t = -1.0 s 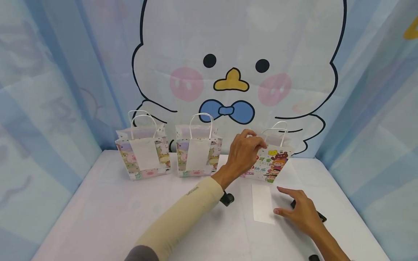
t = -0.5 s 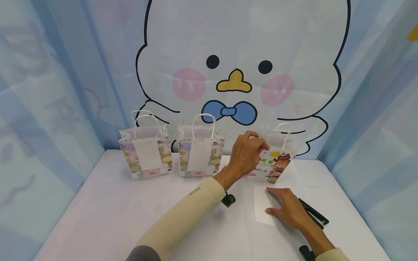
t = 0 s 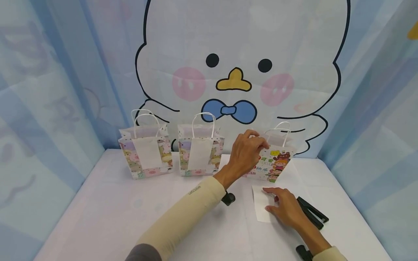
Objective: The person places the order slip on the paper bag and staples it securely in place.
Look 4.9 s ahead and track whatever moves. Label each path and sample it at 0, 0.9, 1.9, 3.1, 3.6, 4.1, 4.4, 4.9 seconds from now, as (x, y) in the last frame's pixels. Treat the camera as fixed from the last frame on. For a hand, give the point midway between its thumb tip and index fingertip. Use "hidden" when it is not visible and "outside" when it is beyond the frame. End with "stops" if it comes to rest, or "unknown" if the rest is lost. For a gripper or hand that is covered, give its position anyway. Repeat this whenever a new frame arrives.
white paper order slip: (263, 204) (266, 195) (267, 167) (266, 161) stops
black stapler: (312, 212) (312, 212) (312, 212) (312, 212) (308, 212) (305, 208) (300, 196) (295, 171)
right hand: (264, 198) (268, 188) (271, 162) (306, 201) (303, 208) (300, 209) (295, 196) (291, 174)

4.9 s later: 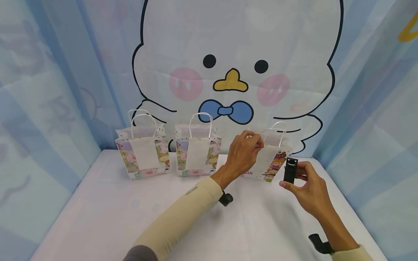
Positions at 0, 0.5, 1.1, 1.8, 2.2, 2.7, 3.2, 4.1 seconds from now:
black stapler: (291, 170) (286, 152) (276, 141) (273, 143) (271, 143) (290, 145) (302, 171) (310, 211)
right hand: (287, 173) (280, 156) (271, 144) (268, 147) (267, 147) (287, 145) (301, 169) (306, 209)

